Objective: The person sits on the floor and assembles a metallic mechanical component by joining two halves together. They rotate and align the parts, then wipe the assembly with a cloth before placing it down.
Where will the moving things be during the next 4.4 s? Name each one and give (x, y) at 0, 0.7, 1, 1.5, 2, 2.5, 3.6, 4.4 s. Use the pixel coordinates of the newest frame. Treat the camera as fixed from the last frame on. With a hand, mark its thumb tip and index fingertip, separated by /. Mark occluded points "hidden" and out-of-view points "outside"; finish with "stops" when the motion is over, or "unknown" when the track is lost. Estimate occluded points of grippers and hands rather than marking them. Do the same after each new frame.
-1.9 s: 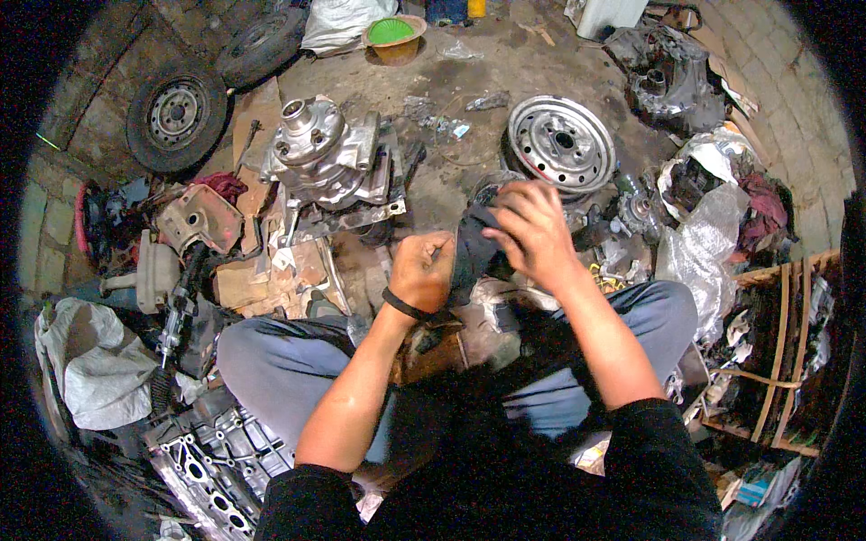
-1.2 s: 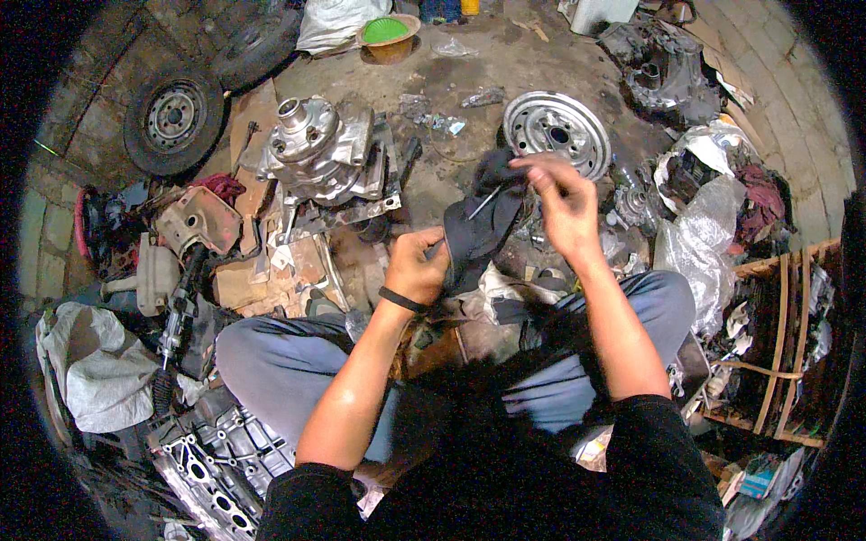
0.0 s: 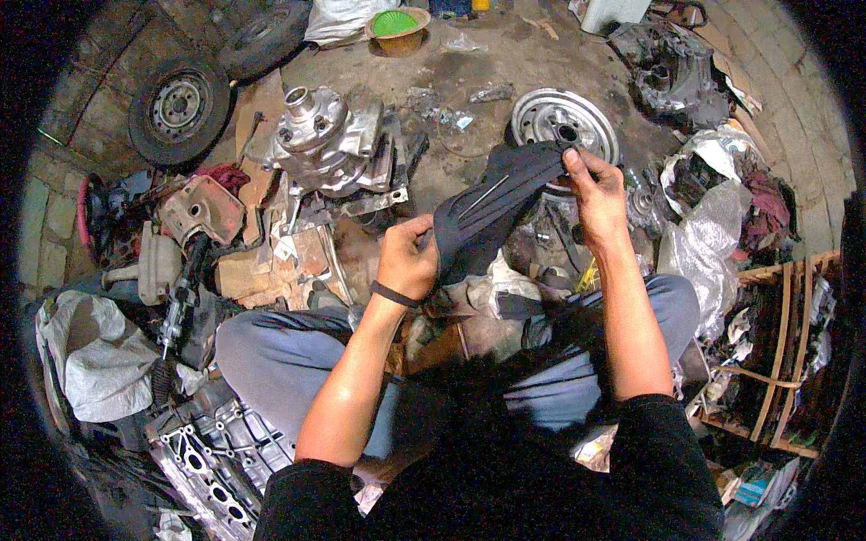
dark grey cloth: (487, 212) (468, 250) (471, 253) (488, 246) (489, 239) (481, 232) (490, 240) (509, 220)
long thin metal bolt: (476, 203) (481, 211) (484, 214) (487, 220) hidden hidden hidden hidden
left hand: (448, 231)/(453, 225) (450, 227)/(453, 231) (457, 229)/(458, 229) (455, 214)/(457, 220) (458, 222)/(458, 211) (437, 210)/(445, 206) (463, 232)/(470, 235) (466, 233)/(471, 232)
right hand: (567, 155)/(557, 164) (483, 240)/(483, 223) (492, 239)/(495, 231) (520, 212)/(525, 206) (522, 200)/(526, 198) (525, 204)/(528, 190) (497, 217)/(508, 210) (548, 173)/(539, 172)

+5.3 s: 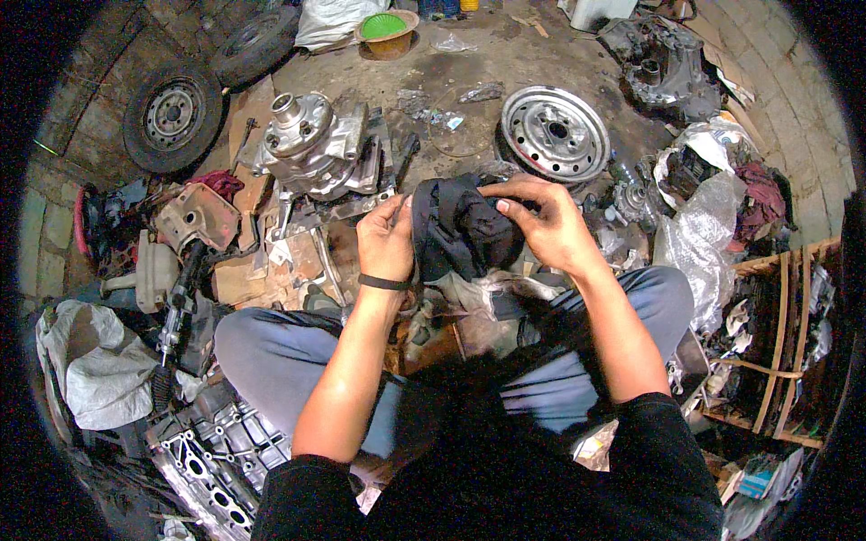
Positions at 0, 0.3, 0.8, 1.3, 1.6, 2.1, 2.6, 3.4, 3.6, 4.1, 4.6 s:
dark grey cloth: (463, 227) (487, 225) (487, 234) (469, 232) (456, 243) (460, 238) (473, 239) (485, 220) (469, 237) (492, 223) (447, 234)
long thin metal bolt: hidden hidden hidden (468, 211) (464, 220) (465, 206) (473, 203) (487, 199) (490, 198) (524, 201) (525, 218)
left hand: (417, 202)/(424, 200) (448, 223)/(446, 209) (461, 231)/(462, 226) (441, 223)/(439, 220) (426, 218)/(428, 213) (422, 207)/(424, 194) (437, 216)/(445, 230) (446, 227)/(449, 228) (460, 237)/(458, 238) (461, 241)/(460, 246) (419, 226)/(430, 201)
right hand: (499, 205)/(495, 196) (516, 194)/(516, 192) (505, 200)/(506, 197) (508, 204)/(497, 183) (486, 224)/(487, 213) (490, 205)/(491, 198) (506, 197)/(506, 186) (524, 178)/(523, 166) (478, 214)/(483, 216) (538, 170)/(533, 175) (518, 197)/(501, 186)

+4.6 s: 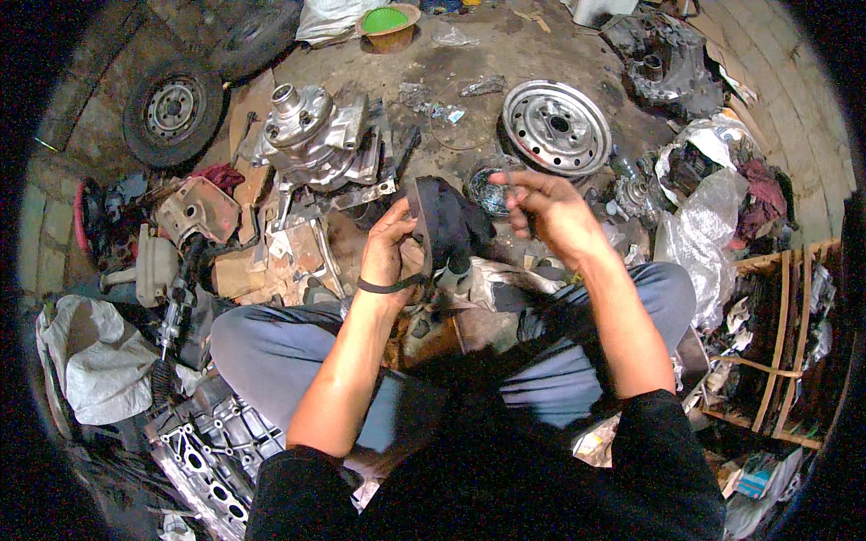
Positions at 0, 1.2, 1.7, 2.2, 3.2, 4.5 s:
dark grey cloth: (447, 226) (444, 224) (470, 245) (432, 253) stops
long thin metal bolt: (525, 210) (469, 234) (554, 207) (476, 206) (366, 25) (319, 53)
left hand: (418, 218)/(429, 192) (414, 201)/(427, 197) (476, 253)/(471, 242) (463, 217)/(460, 199) (231, 101)/(249, 98) (268, 97)/(280, 96)
right hand: (518, 188)/(501, 177) (469, 240)/(475, 237) (547, 185)/(548, 175) (509, 211)/(511, 200) outside (318, 40)/(320, 13)

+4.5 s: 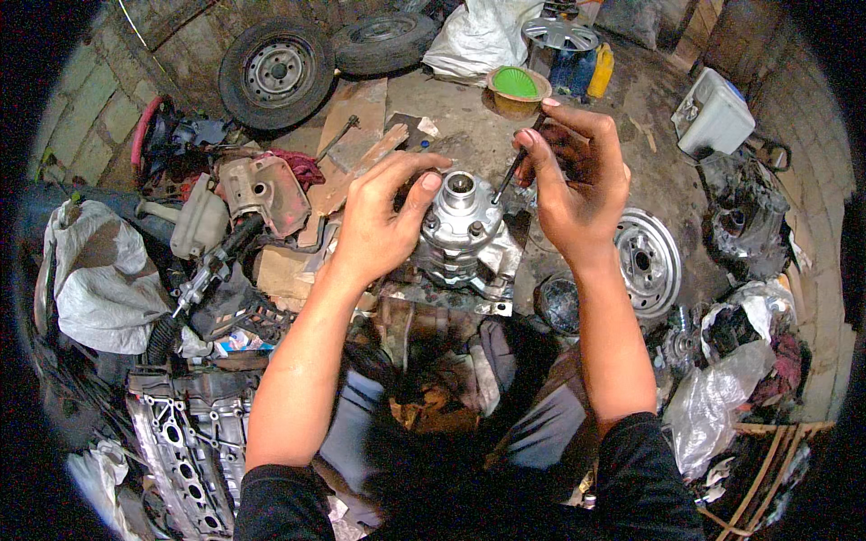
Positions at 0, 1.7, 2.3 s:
long thin metal bolt: (518, 160) (484, 191) hidden
left hand: (440, 173)/(441, 166) (437, 191)/(432, 185) (433, 196)/(426, 161)
right hand: (522, 142)/(540, 113) (534, 226)/(501, 194) (603, 256)/(592, 227)

